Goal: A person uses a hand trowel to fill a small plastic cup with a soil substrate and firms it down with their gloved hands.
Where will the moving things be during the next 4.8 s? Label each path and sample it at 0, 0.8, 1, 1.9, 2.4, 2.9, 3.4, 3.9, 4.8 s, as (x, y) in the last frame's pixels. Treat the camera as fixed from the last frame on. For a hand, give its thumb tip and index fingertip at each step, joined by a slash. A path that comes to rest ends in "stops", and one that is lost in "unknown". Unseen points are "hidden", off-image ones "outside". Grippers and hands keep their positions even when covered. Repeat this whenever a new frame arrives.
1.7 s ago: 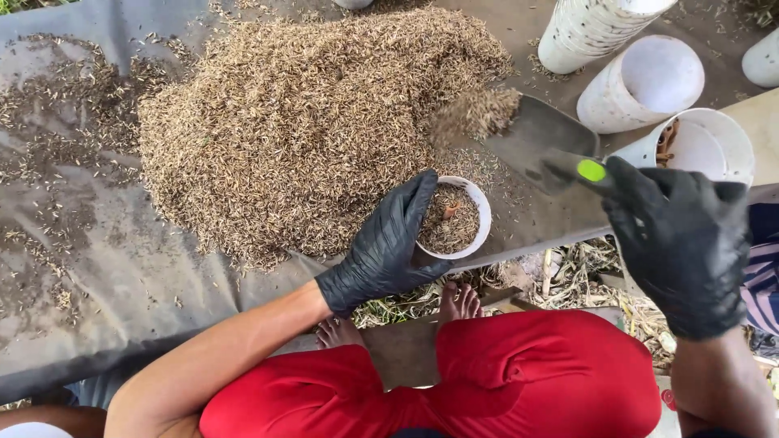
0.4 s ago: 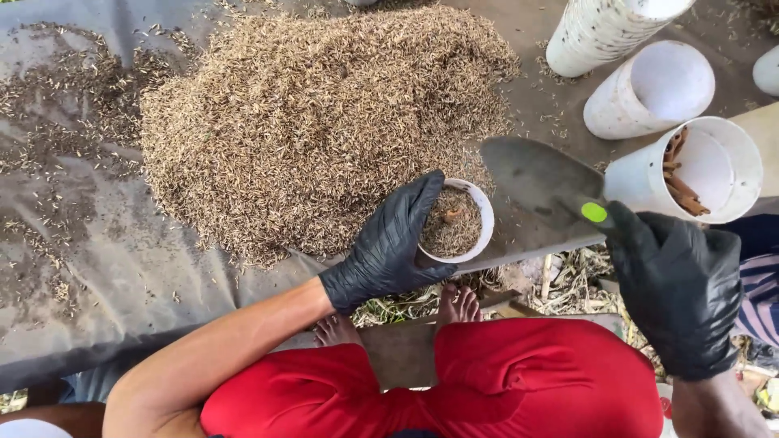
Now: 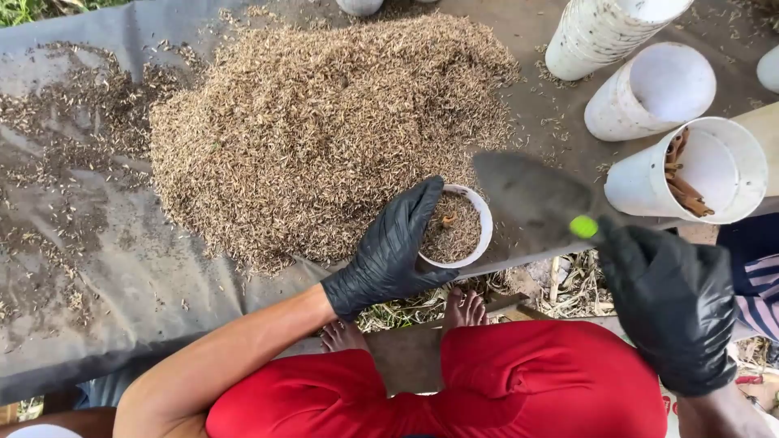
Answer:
hand trowel with green-accented handle: (554, 209) (550, 214) (547, 212) (556, 202) (561, 217) (529, 175) (562, 214) (546, 218) (541, 200)
small white plastic cup with substrate and a stick: (453, 226) (453, 221) (452, 219) (462, 212) (458, 217) (454, 221) (460, 214) (459, 218) (453, 219)
left hand: (463, 266)/(434, 182) (460, 265)/(436, 175) (460, 263)/(435, 176) (479, 254)/(448, 161) (476, 260)/(442, 162) (462, 265)/(426, 173) (474, 258)/(431, 167) (471, 258)/(432, 169) (467, 261)/(431, 177)
right hand: (607, 239)/(612, 206) (594, 253)/(598, 216) (602, 253)/(603, 217) (601, 247)/(609, 216) (604, 255)/(607, 222) (569, 208)/(571, 179) (616, 252)/(620, 214) (628, 235)/(601, 219) (586, 240)/(591, 209)

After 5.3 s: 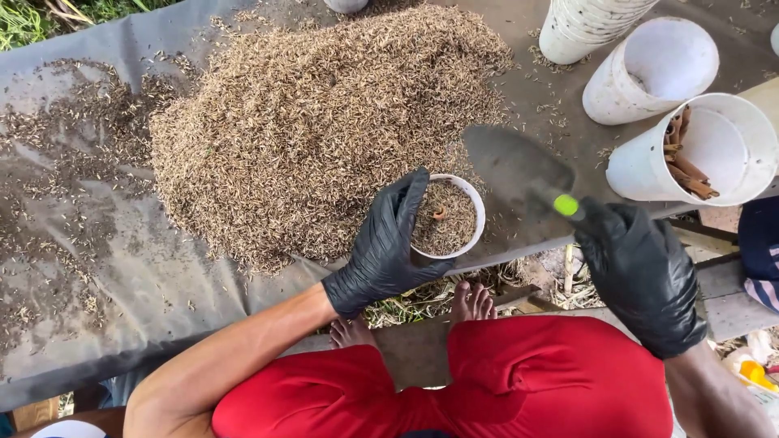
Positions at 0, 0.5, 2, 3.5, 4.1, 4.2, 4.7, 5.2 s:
hand trowel with green-accented handle: (539, 185) (528, 188) (531, 125) stops
left hand: (461, 256)/(420, 173) (462, 257)/(422, 172) (455, 266)/(445, 192) (434, 279)/(447, 237) (436, 282)/(443, 240) (435, 280)/(442, 236) (439, 276)/(447, 212) (430, 307)/(445, 231)
right hand: (585, 227)/(586, 199) (576, 233)/(573, 203) (476, 282)/(456, 235) (480, 278)/(464, 225) (463, 281)/(451, 239) (463, 282)/(452, 237) (466, 270)/(455, 210) (460, 278)/(457, 212)

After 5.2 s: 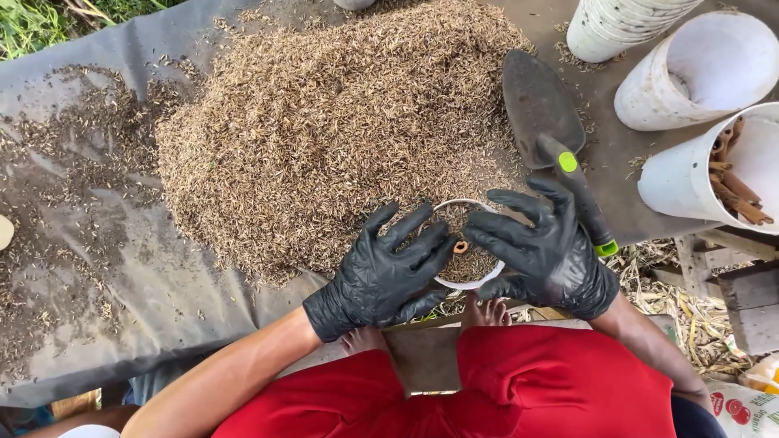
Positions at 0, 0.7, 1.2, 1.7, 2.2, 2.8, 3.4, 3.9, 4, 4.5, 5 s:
left hand: (441, 332)/(458, 256) (444, 291)/(441, 264) (460, 316)/(467, 283) (449, 322)/(469, 285) (450, 302)/(447, 267) (453, 304)/(452, 260) (449, 293)/(446, 243) (431, 266)/(431, 234) (430, 262)/(431, 233) (445, 293)/(444, 255) (439, 296)/(435, 275)
right hand: (473, 307)/(471, 236) (473, 310)/(475, 274) (477, 304)/(468, 277) (483, 295)/(472, 271) (487, 300)/(480, 272) (479, 317)/(469, 260) (479, 301)/(467, 230) (494, 304)/(465, 233) (496, 306)/(463, 233) (497, 312)/(460, 237) (518, 324)/(489, 258)

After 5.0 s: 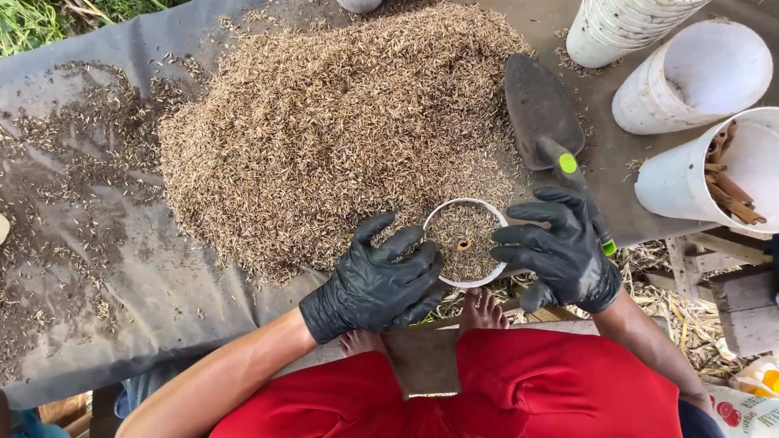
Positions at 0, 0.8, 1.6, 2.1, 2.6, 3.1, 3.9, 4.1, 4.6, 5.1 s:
left hand: (442, 293)/(438, 272) (462, 290)/(456, 277) (456, 295)/(452, 279) (449, 288)/(444, 258) (451, 293)/(442, 242) (447, 287)/(445, 244) (453, 301)/(450, 264) (460, 300)/(463, 253) (455, 308)/(455, 262) (448, 294)/(453, 252)
right hand: (521, 320)/(491, 256) (527, 336)/(479, 281) (499, 323)/(466, 263) (489, 317)/(473, 256) (483, 305)/(475, 237) (479, 303)/(458, 225) (477, 302)/(472, 249) (476, 302)/(472, 250) (471, 308)/(465, 253) (478, 298)/(468, 241)

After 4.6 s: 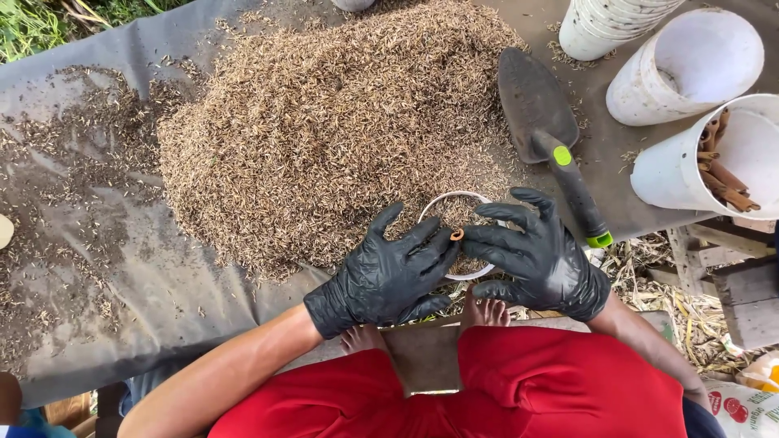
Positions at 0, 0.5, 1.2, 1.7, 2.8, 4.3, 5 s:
left hand: (452, 301)/(452, 256) (445, 288)/(449, 246) (447, 278)/(448, 221) (450, 291)/(442, 245) (444, 302)/(448, 258) (447, 284)/(453, 228) (440, 298)/(431, 259)
right hand: (467, 301)/(461, 246) (473, 290)/(463, 234) (482, 288)/(462, 221) (481, 284)/(474, 243) (471, 302)/(465, 251) (477, 292)/(456, 219) (483, 303)/(469, 237)

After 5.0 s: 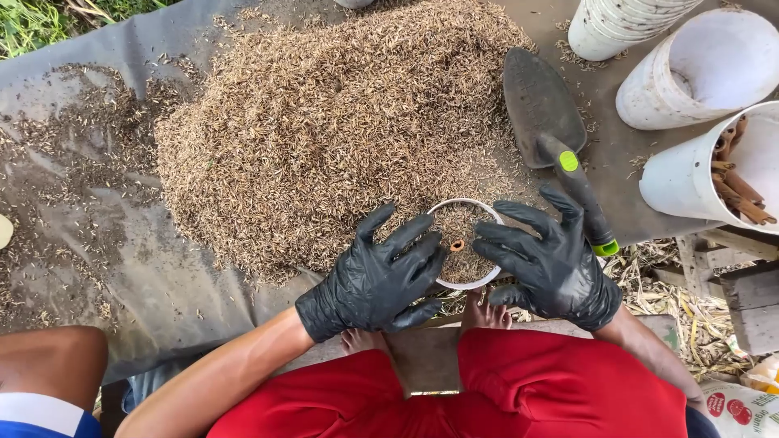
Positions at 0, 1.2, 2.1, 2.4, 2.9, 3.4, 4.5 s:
hand trowel with green-accented handle: (556, 140) (556, 140) (556, 140) (556, 140) (556, 140) (558, 146) (559, 176)
left hand: (442, 306)/(434, 265) (456, 296)/(451, 277) (452, 291)/(449, 243) (450, 293)/(451, 233) (450, 293)/(453, 238) (451, 292)/(444, 230) (446, 289)/(432, 212)
right hand: (487, 312)/(472, 244) (460, 297)/(460, 268) (524, 260)/(521, 228) (501, 291)/(500, 233) (492, 290)/(490, 229) (582, 209)/(600, 174) (624, 244)/(622, 192)

